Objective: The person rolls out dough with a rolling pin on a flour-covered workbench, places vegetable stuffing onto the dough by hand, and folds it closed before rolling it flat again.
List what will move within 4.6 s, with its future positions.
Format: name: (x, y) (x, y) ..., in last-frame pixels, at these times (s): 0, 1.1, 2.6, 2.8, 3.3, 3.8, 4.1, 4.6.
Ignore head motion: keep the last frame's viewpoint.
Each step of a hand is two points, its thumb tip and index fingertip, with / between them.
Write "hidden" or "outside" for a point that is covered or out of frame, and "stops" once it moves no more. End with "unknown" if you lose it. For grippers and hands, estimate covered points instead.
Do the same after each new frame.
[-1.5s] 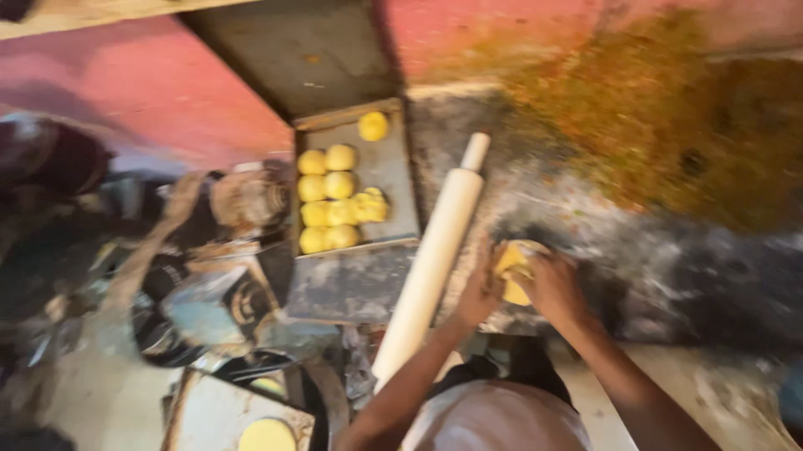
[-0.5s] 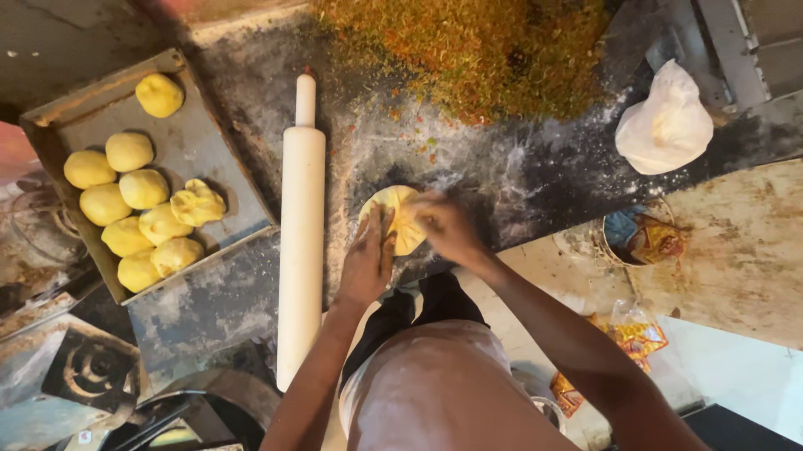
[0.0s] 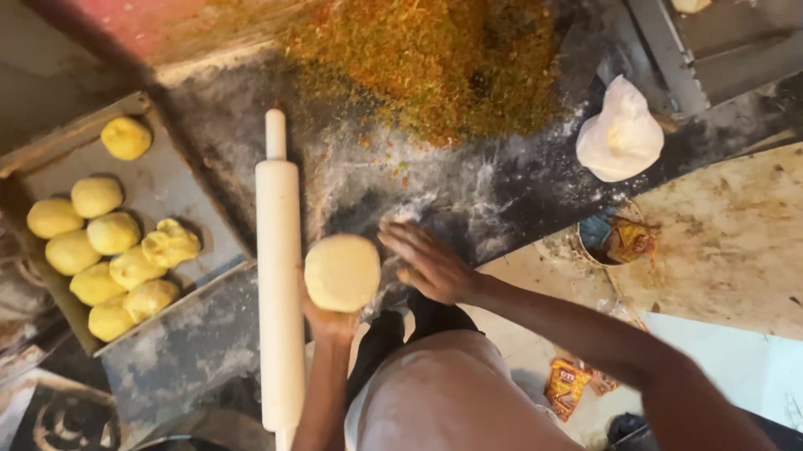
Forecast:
stuffed yellow dough round: (341, 272) (335, 276) (370, 236) (376, 226) (397, 219) (364, 233) (374, 229) (369, 218)
left hand: (292, 269)/(327, 243) (299, 280)/(316, 245) (309, 248)/(334, 222) (290, 257)/(315, 224) (321, 259)/(347, 229) (277, 254)/(298, 218) (333, 287)/(339, 255) (300, 255)/(323, 217)
right hand: (401, 278)/(384, 241) (612, 142)/(609, 141) (387, 234)/(383, 201) (385, 200)/(378, 162) (347, 202)/(354, 154) (378, 212)/(382, 164) (328, 195)/(324, 157) (341, 201)/(336, 148)

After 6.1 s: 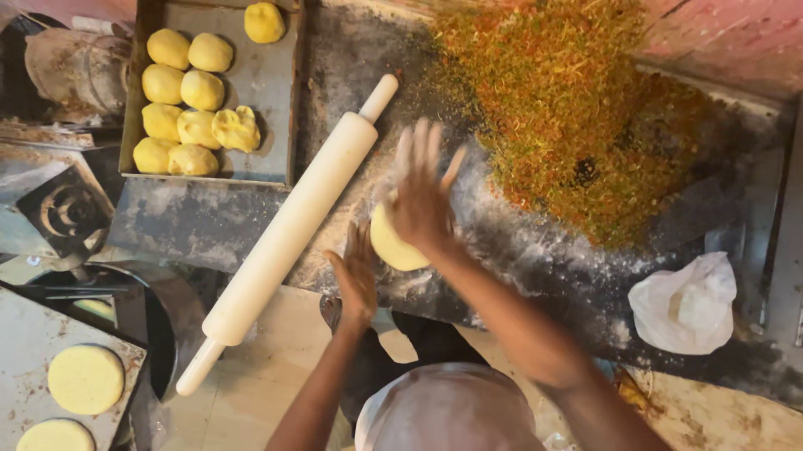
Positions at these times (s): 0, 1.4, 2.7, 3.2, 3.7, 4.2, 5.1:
stuffed yellow dough round: (405, 233) (401, 239) (419, 237) (416, 252) (421, 252) (414, 249) (407, 245)
left hand: (326, 251)/(355, 221) (317, 234)/(357, 210) (330, 258)/(369, 233) (432, 315)/(416, 279) (430, 311)/(414, 279) (428, 313)/(413, 283) (423, 312)/(405, 285)
right hand: (373, 195)/(398, 149) (418, 217)/(438, 180) (376, 217)/(390, 176) (388, 191)/(405, 146) (363, 218)/(369, 174) (399, 229)/(404, 188) (390, 212)/(401, 173)

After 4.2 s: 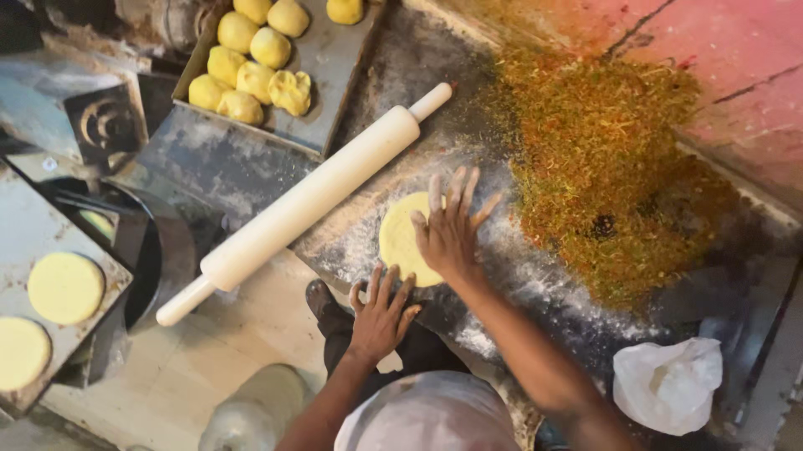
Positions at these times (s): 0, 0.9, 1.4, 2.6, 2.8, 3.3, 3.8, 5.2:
white rolling pin: (310, 198) (310, 198) (310, 198) (310, 198) (310, 198) (310, 198) (310, 198) (345, 202)
stuffed yellow dough round: (420, 239) (416, 233) (417, 240) (83, 360) outside outside outside hidden
plain yellow dough piece: (287, 15) (287, 15) (287, 15) (287, 15) (287, 15) (287, 15) (287, 15) (451, 238)
left hand: (416, 305)/(410, 272) (411, 302)/(402, 271) (384, 314)/(355, 286) (67, 382)/(89, 357) outside outside (7, 279)/(14, 271) (321, 250)/(311, 201)
right hand: (412, 216)/(428, 179) (410, 197)/(430, 164) (404, 149)/(428, 119) (64, 348)/(69, 331) outside outside (49, 194)/(56, 180) (439, 253)/(447, 234)

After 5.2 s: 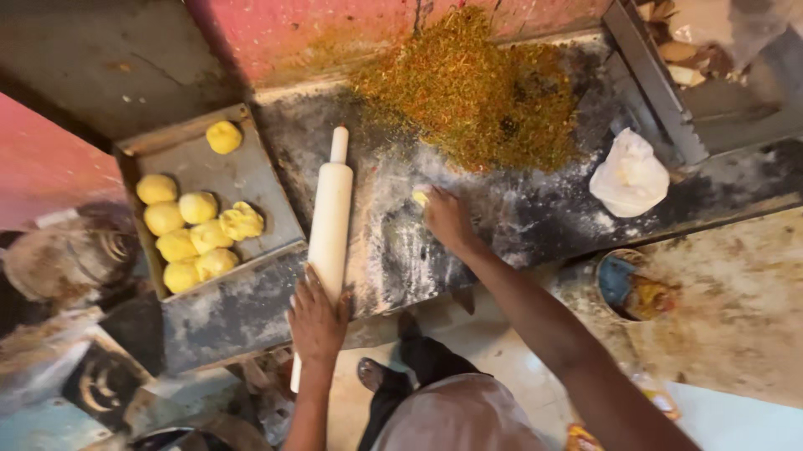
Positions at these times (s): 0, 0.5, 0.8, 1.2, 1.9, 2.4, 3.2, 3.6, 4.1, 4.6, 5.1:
white rolling pin: (326, 251) (320, 243) (346, 264) (374, 268) (391, 286) (307, 311) (314, 296) (362, 272) (364, 250) (347, 242) (370, 254)
plain yellow dough piece: (423, 198) (418, 220) (427, 238) (427, 216) (452, 243) (383, 116) (417, 222) stops
left hand: (345, 293)/(303, 264) (353, 278)/(303, 261) (371, 274)/(331, 256) (401, 256)/(363, 216) (403, 305)/(389, 262) (330, 318)/(296, 295) (343, 294)/(303, 290) (380, 286)/(350, 247) (332, 230)/(297, 186) outside (389, 269)/(359, 237)
right hand: (426, 214)/(417, 197) (403, 274)/(405, 222) (430, 222)/(424, 213) (453, 166)/(469, 183) (478, 241)/(468, 217) (408, 144)/(401, 141) (439, 215)/(439, 190) (450, 169)/(443, 165) (454, 171)/(450, 168) (422, 170)/(433, 173) (468, 190)/(465, 184)

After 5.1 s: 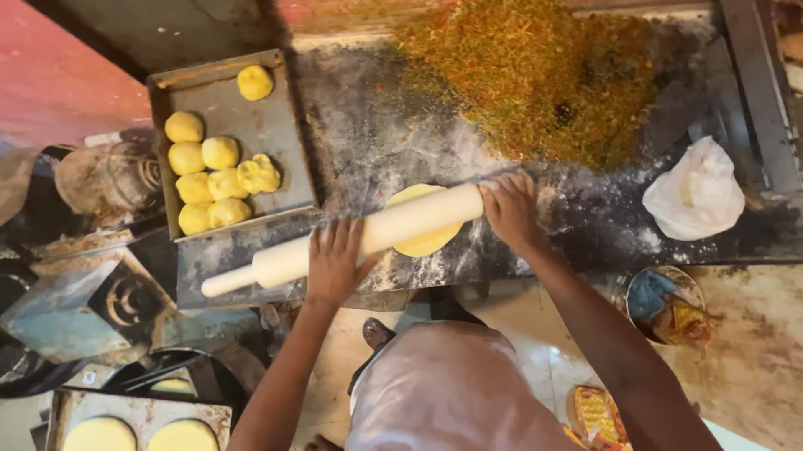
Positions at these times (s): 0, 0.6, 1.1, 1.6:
white rolling pin: (370, 234) (366, 225) (369, 284) (335, 231)
plain yellow dough piece: (423, 220) (423, 220) (423, 220) (423, 239)
left hand: (378, 255)/(356, 216) (366, 191)/(341, 158) (368, 305)/(356, 263) (358, 245)/(321, 214)
right hand: (484, 192)/(483, 185) (474, 169)/(486, 184) (483, 231)/(485, 235) (422, 219)/(429, 209)

